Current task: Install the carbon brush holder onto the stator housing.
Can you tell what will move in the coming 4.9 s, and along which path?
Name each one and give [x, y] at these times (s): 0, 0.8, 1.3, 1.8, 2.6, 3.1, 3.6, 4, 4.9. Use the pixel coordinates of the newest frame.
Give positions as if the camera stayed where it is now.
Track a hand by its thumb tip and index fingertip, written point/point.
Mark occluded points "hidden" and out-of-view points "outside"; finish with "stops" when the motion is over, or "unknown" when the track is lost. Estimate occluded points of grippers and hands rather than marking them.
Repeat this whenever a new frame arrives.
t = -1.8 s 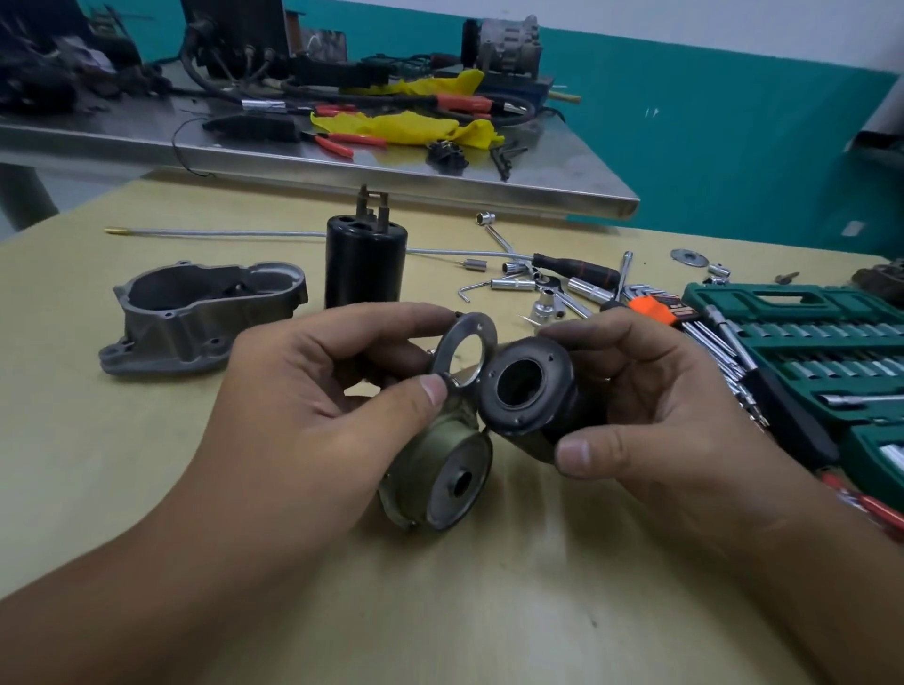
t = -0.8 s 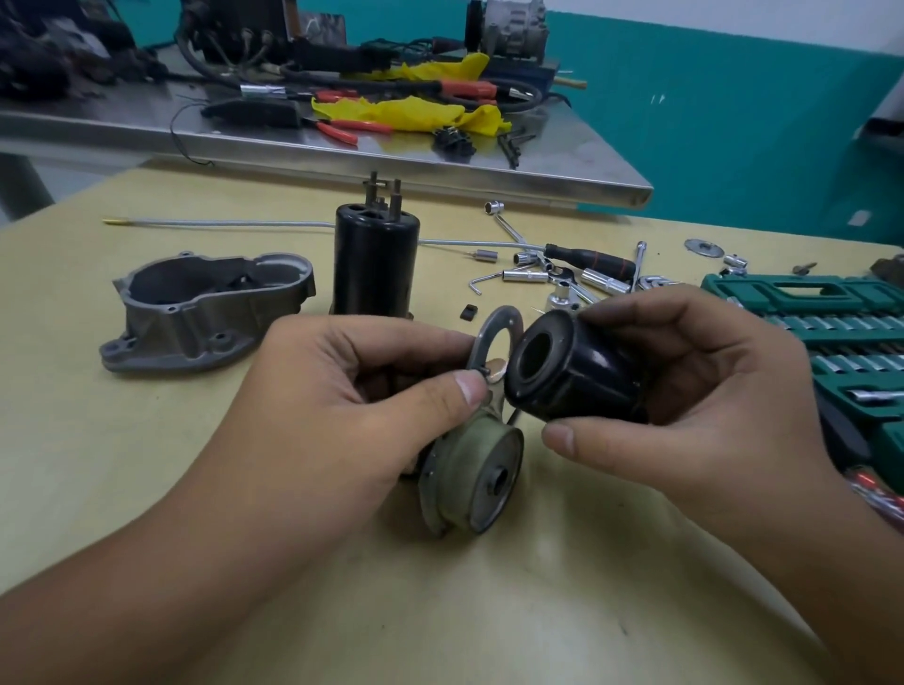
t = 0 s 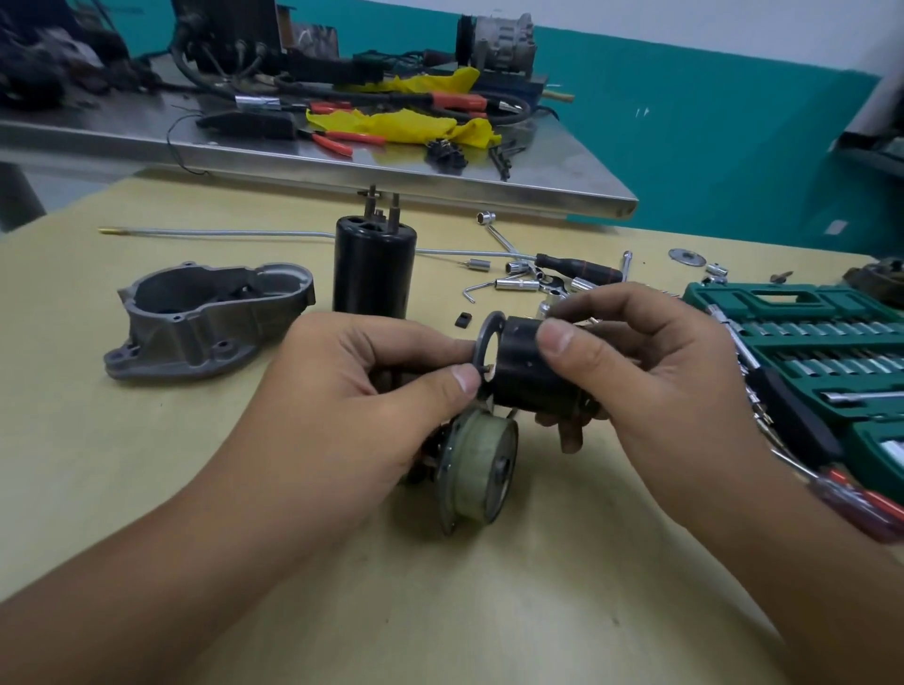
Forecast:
black cylindrical solenoid with copper terminals: [537, 367] [530, 366] [541, 371] [555, 375] [577, 350] [580, 352] [567, 364] [529, 394] [538, 389]
starter pinion drive assembly with metal mounting plate: [470, 452] [478, 481] [493, 490] [497, 493] [500, 495] [497, 500] [497, 500] [487, 508] [482, 514]
left hand: [486, 379]/[507, 354] [479, 400]/[476, 377] [489, 406]/[484, 376] [495, 403]/[491, 385] [489, 403]/[498, 401] [463, 394]/[466, 361] [445, 347]/[476, 358] [461, 373]/[483, 372] [473, 364]/[485, 368]
right hand: [541, 338]/[555, 323] [540, 421]/[533, 309] [540, 441]/[558, 337] [571, 458]/[567, 336] [612, 434]/[606, 305] [611, 461]/[612, 308] [574, 482]/[592, 319] [539, 455]/[548, 354] [540, 431]/[542, 317]

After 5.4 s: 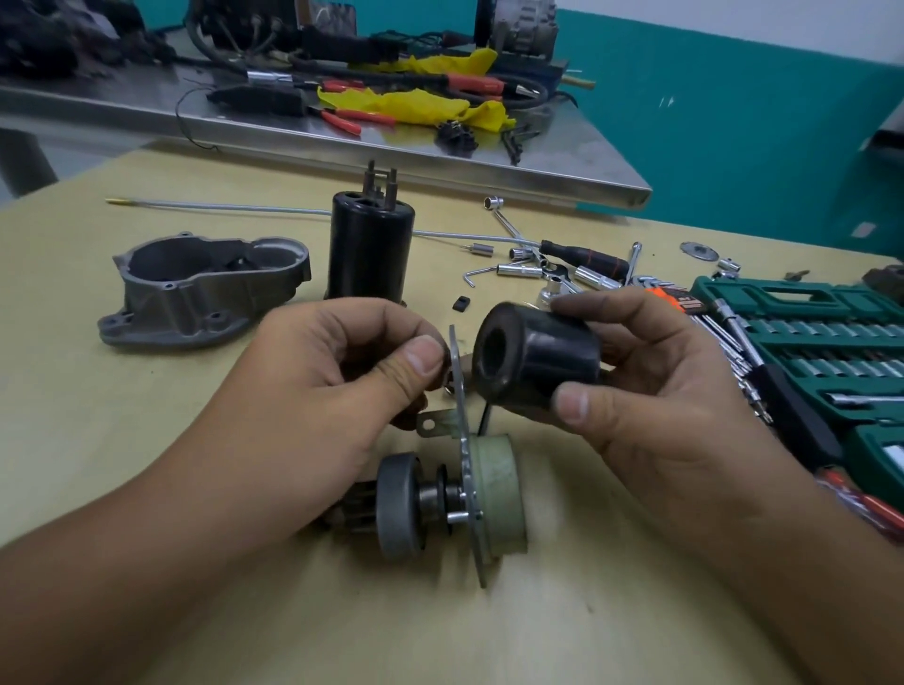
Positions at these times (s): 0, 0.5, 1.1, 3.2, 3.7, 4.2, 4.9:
black cylindrical solenoid with copper terminals: [537, 359] [565, 337] [529, 367] hidden [544, 357] [557, 350] [574, 382]
starter pinion drive assembly with metal mounting plate: [455, 491] [451, 492] [452, 496] hidden [473, 511] [499, 523] [518, 536]
small dark screw: hidden [456, 335] hidden hidden hidden hidden [491, 368]
left hand: [430, 354]/[454, 360] [466, 365]/[456, 324] [440, 396]/[456, 373] unknown
right hand: [541, 440]/[555, 314] [613, 434]/[592, 285] [556, 444]/[549, 310] unknown

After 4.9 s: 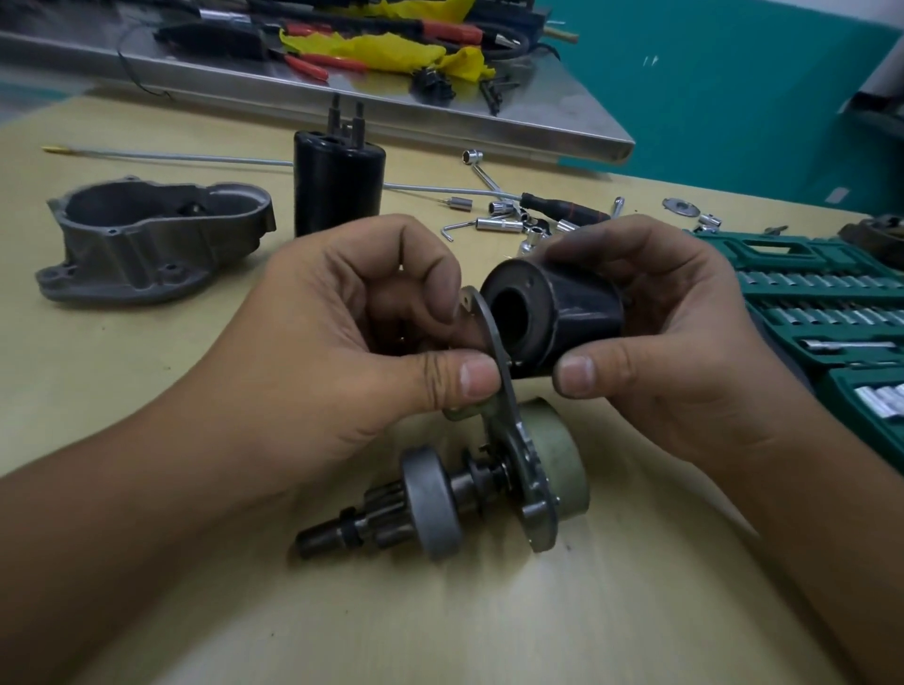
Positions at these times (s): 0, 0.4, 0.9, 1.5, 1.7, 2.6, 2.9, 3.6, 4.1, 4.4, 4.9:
black cylindrical solenoid with copper terminals: [554, 314] [547, 307] [550, 311] [552, 338] [547, 327] [560, 346] [564, 353] [533, 307] [569, 366] [573, 366] [520, 370]
starter pinion drive assembly with metal mounting plate: [494, 469] [494, 469] [495, 474] [502, 475] [498, 472] [508, 499] [505, 500] [441, 435] [455, 492] [439, 478] [471, 343]
left hand: [500, 381]/[438, 327] [503, 383]/[446, 316] [510, 404]/[474, 297] [498, 382]/[476, 294] [497, 380]/[476, 291] [505, 384]/[492, 299] [500, 401]/[504, 297] [458, 359]/[491, 241] [492, 419]/[506, 257] [501, 404]/[479, 328] [482, 436]/[439, 408]
right hand: [580, 389]/[547, 261] [562, 371]/[551, 231] [556, 335]/[561, 213] [572, 398]/[522, 287] [583, 406]/[552, 278] [583, 436]/[558, 305] [589, 436]/[556, 300] [518, 392]/[550, 271] [520, 443]/[469, 301] [509, 440]/[498, 311] [447, 416]/[522, 347]

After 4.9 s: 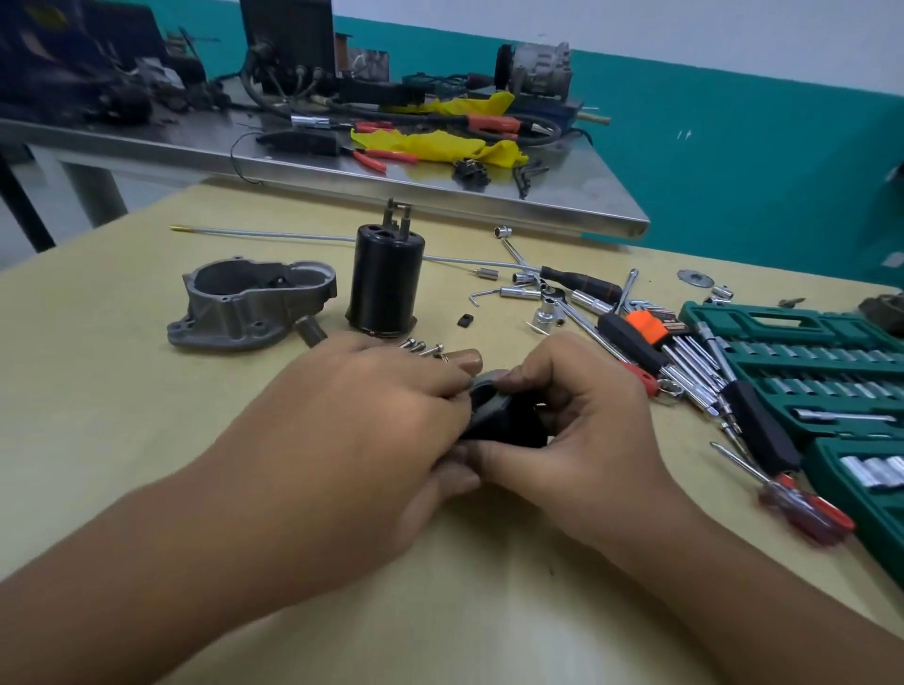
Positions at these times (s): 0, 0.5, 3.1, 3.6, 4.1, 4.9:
black cylindrical solenoid with copper terminals: [508, 418] [515, 419] [476, 424] [466, 415] [470, 412] [468, 420]
starter pinion drive assembly with metal mounting plate: [473, 395] [415, 409] [389, 398] [375, 402] [388, 385] [384, 391]
small dark screw: hidden hidden [468, 421] [460, 410] [467, 391] [467, 399]
left hand: [475, 465]/[449, 445] [426, 471]/[345, 326] [436, 365]/[460, 358] [440, 372]/[474, 362] [432, 352]/[460, 341] [433, 344]/[458, 343]
right hand: [453, 450]/[510, 400] [465, 430]/[529, 397] [420, 445]/[509, 422] [421, 430]/[499, 393] [444, 427]/[497, 363] [451, 450]/[490, 380]

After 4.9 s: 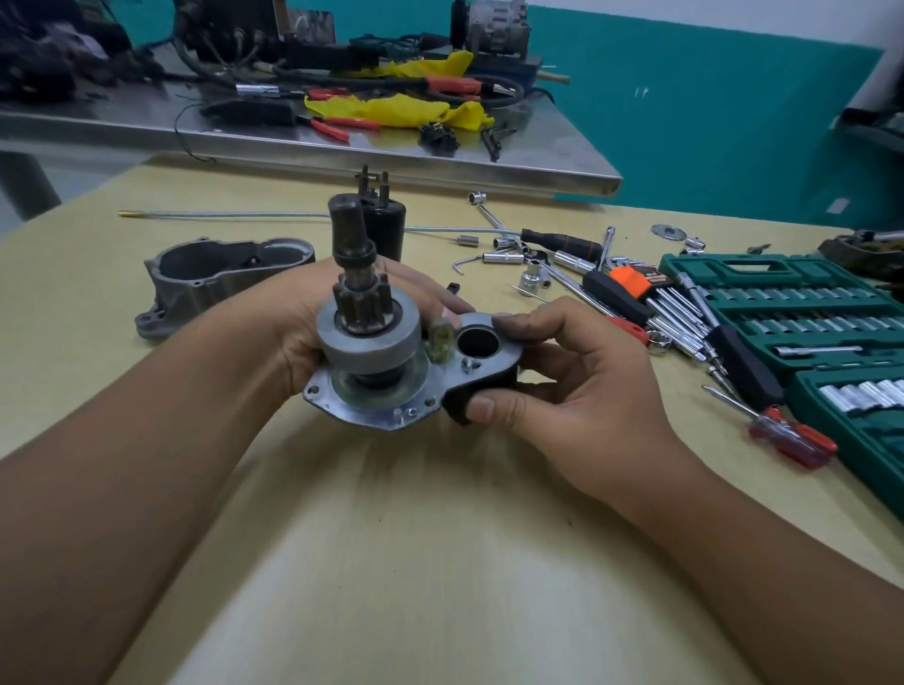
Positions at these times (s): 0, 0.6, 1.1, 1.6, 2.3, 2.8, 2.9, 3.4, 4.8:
black cylindrical solenoid with copper terminals: [480, 383] [480, 377] [484, 366] [488, 365] [512, 305] [499, 295] [498, 299] [490, 342] [535, 283]
starter pinion drive assembly with metal mounting plate: [384, 364] [387, 360] [408, 319] [416, 302] [466, 200] [440, 203] [440, 208] [418, 254] [384, 250]
small dark screw: [470, 364] [472, 360] hidden hidden hidden hidden hidden hidden [568, 359]
right hand: [464, 415]/[500, 339] [468, 401]/[505, 343] [480, 375]/[516, 342] [480, 371]/[526, 340] [506, 311]/[558, 274] [491, 293]/[527, 276] [491, 294]/[528, 271] [477, 337]/[511, 322] [546, 273]/[555, 261]

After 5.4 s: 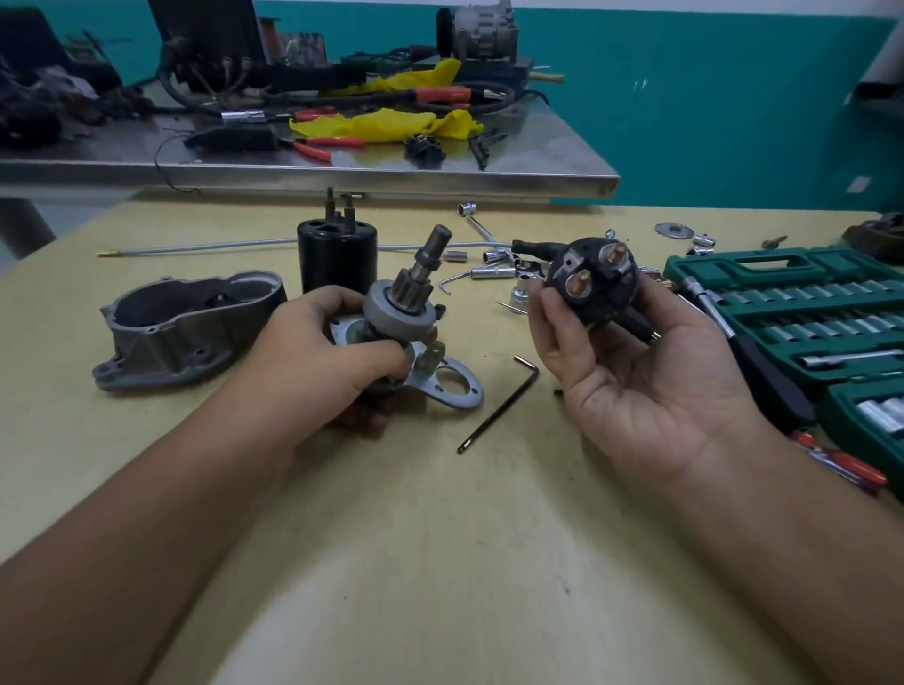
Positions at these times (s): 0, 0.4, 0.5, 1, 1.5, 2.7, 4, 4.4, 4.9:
black cylindrical solenoid with copper terminals: [593, 284] [576, 287] [572, 291] [453, 351] [432, 359] [458, 469] [511, 424] [514, 421] [503, 403]
starter pinion drive assembly with metal mounting plate: [404, 336] [380, 354] [376, 354] [368, 381] [368, 381] [368, 381] [364, 358] [377, 394] hidden
left hand: [412, 369]/[401, 317] [425, 377]/[399, 323] [428, 364]/[374, 313] [502, 389]/[475, 309] [480, 425]/[441, 291] [339, 324]/[288, 285] [413, 353]/[375, 334] [415, 330]/[331, 205] [411, 375]/[393, 390]
right hand: [611, 248]/[544, 261] [598, 257]/[513, 277] [589, 254]/[514, 281] [502, 336]/[452, 347] [512, 323]/[519, 335] [528, 342]/[525, 335] [485, 488]/[531, 417] [497, 471]/[535, 403] [478, 466]/[490, 384]

